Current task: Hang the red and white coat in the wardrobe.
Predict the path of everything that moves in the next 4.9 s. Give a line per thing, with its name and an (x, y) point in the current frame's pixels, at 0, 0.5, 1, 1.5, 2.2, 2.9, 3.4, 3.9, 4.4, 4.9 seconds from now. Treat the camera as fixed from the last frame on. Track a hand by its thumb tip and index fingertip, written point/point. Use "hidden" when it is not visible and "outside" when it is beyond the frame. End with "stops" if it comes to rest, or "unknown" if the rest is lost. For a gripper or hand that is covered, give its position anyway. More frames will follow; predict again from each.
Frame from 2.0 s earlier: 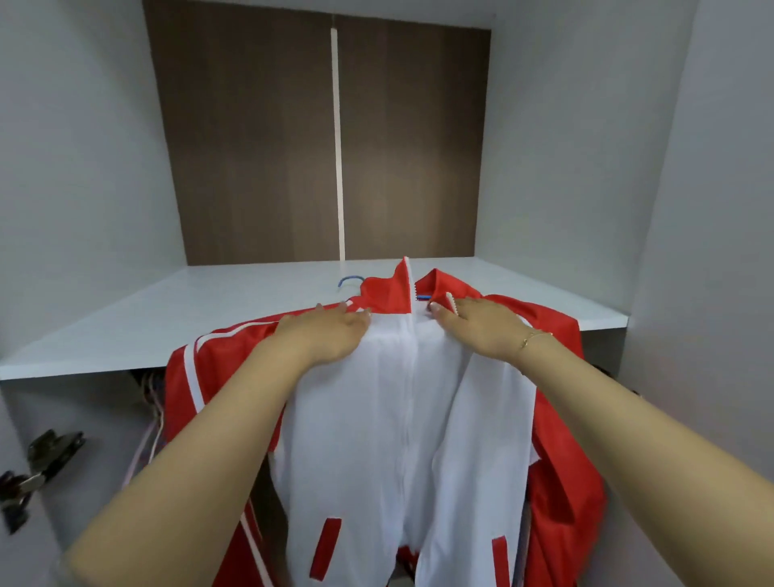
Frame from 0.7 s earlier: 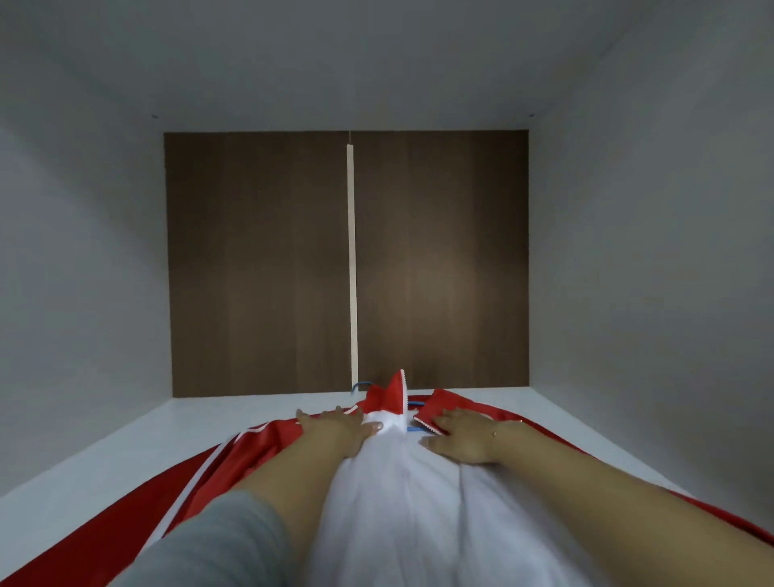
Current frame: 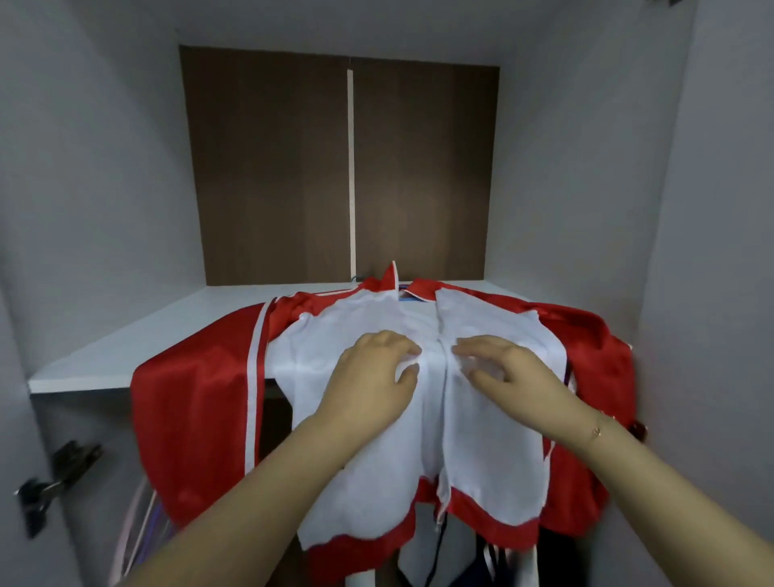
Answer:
red and white jacket: (411, 393) (412, 399) (416, 396) (423, 420) (433, 438) (432, 445) (431, 449) (426, 447) (408, 450) (391, 462)
left hand: (415, 360)/(421, 343) (423, 575)/(418, 561) (426, 535)/(417, 517) (455, 572)/(437, 548) outside/(446, 557) outside/(434, 558) outside/(440, 568) outside outside outside
right hand: (466, 368)/(449, 349) (467, 574)/(454, 567) (452, 528)/(438, 525) outside outside outside outside outside outside (435, 472)/(425, 490)

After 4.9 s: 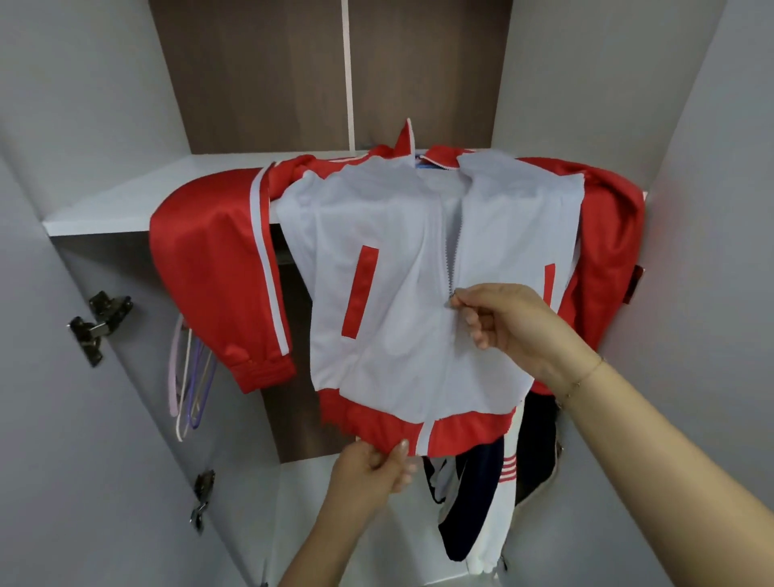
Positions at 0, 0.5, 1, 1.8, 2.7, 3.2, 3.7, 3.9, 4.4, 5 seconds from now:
red and white jacket: (417, 284) (425, 275) (424, 295) (437, 273) (433, 262) (418, 283) (421, 345) (426, 396) (476, 473) (441, 415)
blue clothes hanger: (423, 163) (423, 163) (423, 163) (423, 163) (423, 163) (388, 161) (414, 168) (454, 271) (499, 344) (446, 296)
left hand: (409, 441)/(408, 456) (453, 316)/(446, 326) (449, 350)/(440, 333) (471, 237)/(451, 229) (385, 162)/(376, 152) (365, 179)/(347, 180) (309, 244)/(324, 250) (274, 293)/(285, 299) (408, 354)/(418, 369) (391, 312)/(389, 310)
right hand: (456, 292)/(447, 307) (457, 284)/(455, 303) (470, 173)/(467, 178) (461, 150)/(459, 159) (446, 148)/(452, 158) (394, 156)/(403, 169) (408, 127)/(397, 148) (449, 194)/(444, 219) (507, 268)/(490, 285) (485, 345)/(505, 373)

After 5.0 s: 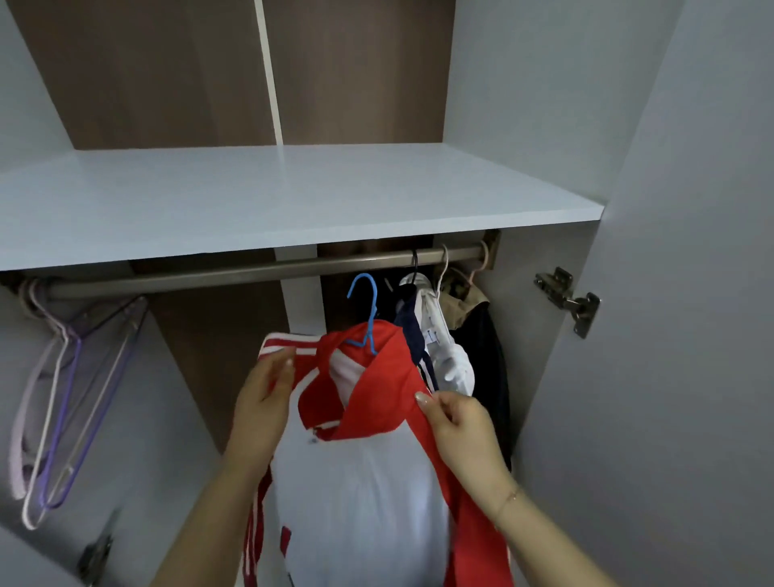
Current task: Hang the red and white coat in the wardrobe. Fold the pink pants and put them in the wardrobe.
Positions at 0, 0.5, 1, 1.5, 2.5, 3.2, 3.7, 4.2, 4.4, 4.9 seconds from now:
red and white jacket: (369, 472) (363, 396) (372, 403) (372, 403) hidden hidden hidden hidden hidden hidden
blue clothes hanger: (368, 333) (383, 287) (381, 281) (381, 281) hidden hidden hidden hidden hidden hidden
left hand: (294, 359)/(299, 352) (296, 408)/(310, 397) (377, 432)/(378, 418) outside unknown
right hand: (415, 394)/(437, 430) (389, 351)/(388, 365) (424, 434)/(411, 420) outside unknown

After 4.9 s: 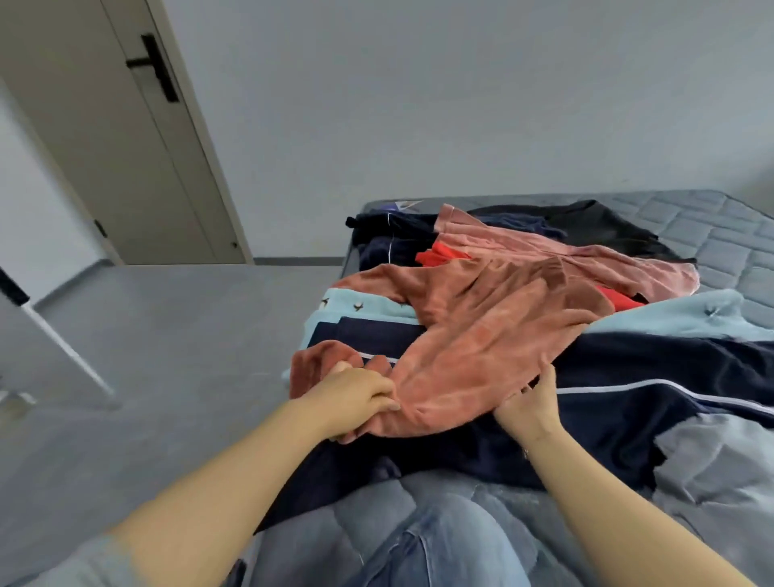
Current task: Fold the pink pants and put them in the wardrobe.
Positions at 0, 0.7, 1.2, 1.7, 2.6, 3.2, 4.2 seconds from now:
pink fleece pants: (472, 339) (424, 374) (457, 369) (461, 389) (453, 382) (439, 391) (431, 412)
left hand: (401, 398)/(385, 420) (353, 425)/(351, 438) (391, 400)/(391, 415) (403, 415)/(405, 414) (312, 371)/(312, 374) (124, 385)/(123, 383) (290, 395)/(295, 388)
right hand: (528, 353)/(505, 354) (528, 414)/(534, 439) (635, 380)/(630, 383) (563, 436)/(557, 430) (312, 446)/(322, 383) (322, 476)/(318, 436) (359, 378)/(360, 363)

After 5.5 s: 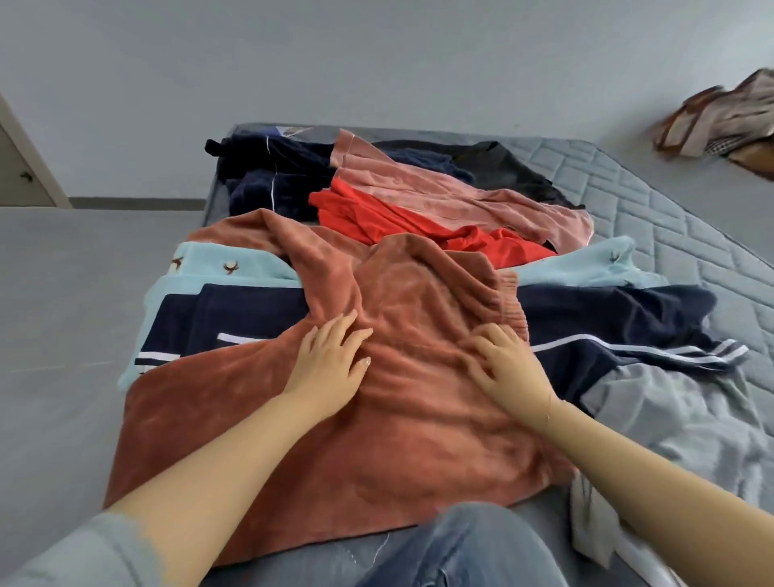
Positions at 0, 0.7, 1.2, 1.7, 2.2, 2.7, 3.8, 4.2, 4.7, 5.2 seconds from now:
pink fleece pants: (369, 387) (368, 366) (355, 397) (340, 422) (334, 434) (326, 426) (331, 438) (325, 435) (323, 439) (334, 437)
left hand: (367, 352)/(370, 324) (367, 312)/(355, 272) (354, 357)/(362, 349) (283, 444)/(300, 422) (322, 506)/(319, 491) (209, 342)/(189, 341) (11, 472)/(24, 477) (37, 554)/(57, 530) (42, 550)/(50, 531) (57, 517)/(84, 506)
right hand: (469, 359)/(466, 349) (471, 275)/(462, 271) (530, 395)/(506, 385) (540, 454)/(531, 442) (556, 477)/(516, 463) (264, 441)/(268, 399) (285, 508)/(233, 504) (260, 542)/(223, 540) (248, 550)/(228, 539) (216, 562)/(214, 517)

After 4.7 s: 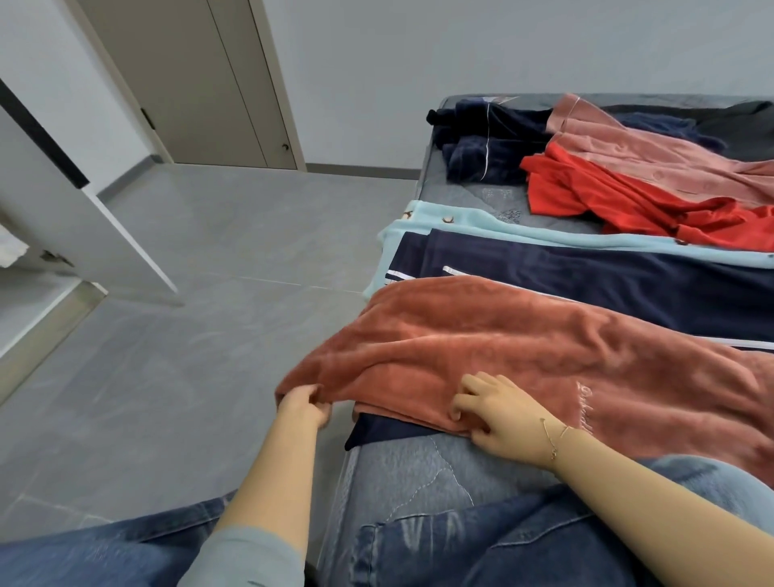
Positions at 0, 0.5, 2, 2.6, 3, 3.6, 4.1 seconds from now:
pink fleece pants: (532, 369) (544, 370) (512, 371) (508, 364) (514, 365) (552, 373) (558, 387)
left hand: (325, 383)/(327, 374) (336, 365)/(345, 366) (288, 362)/(306, 359) (292, 364)/(310, 364) (334, 392)/(328, 392) (485, 296)/(489, 284) (440, 336)/(451, 322)
right hand: (471, 426)/(453, 415) (449, 424)/(445, 396) (478, 348)/(494, 359) (514, 268)/(516, 263) (515, 315)/(535, 304) (568, 308)/(555, 299) (477, 325)/(475, 303)

